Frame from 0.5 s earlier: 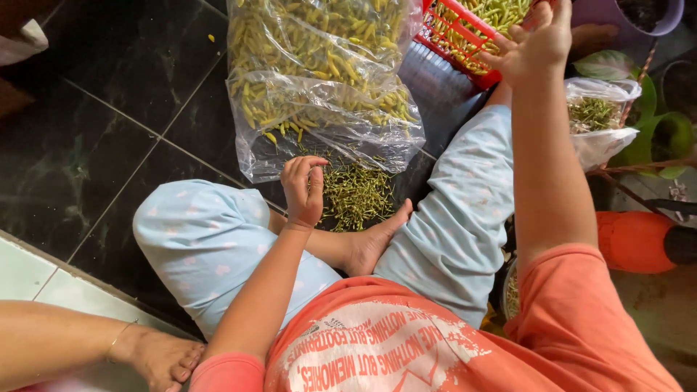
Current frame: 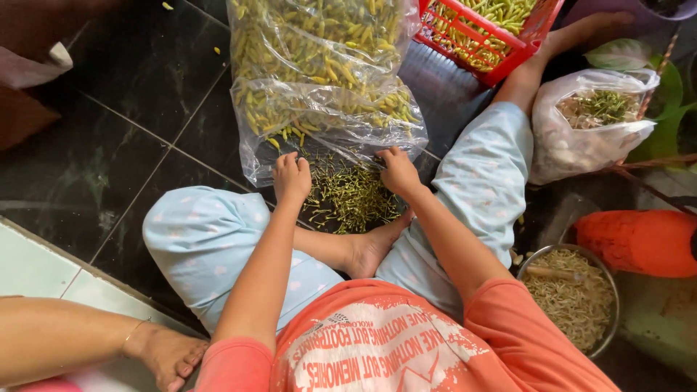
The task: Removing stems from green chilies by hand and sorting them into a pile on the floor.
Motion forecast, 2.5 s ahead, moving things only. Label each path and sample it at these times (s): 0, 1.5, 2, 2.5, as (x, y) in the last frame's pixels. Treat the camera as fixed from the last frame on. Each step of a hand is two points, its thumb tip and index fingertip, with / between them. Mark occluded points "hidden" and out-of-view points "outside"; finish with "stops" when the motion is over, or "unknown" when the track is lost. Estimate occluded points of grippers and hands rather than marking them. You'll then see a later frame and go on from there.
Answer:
pile of green chili stems: (348, 195) (337, 184) (345, 189) (343, 189)
left hand: (301, 159)/(297, 157) (348, 204)/(327, 180) (341, 203)/(328, 193) (346, 217)/(335, 228)
right hand: (387, 170)/(378, 154) (348, 227)/(334, 175) (375, 199)/(380, 177) (369, 210)/(370, 206)

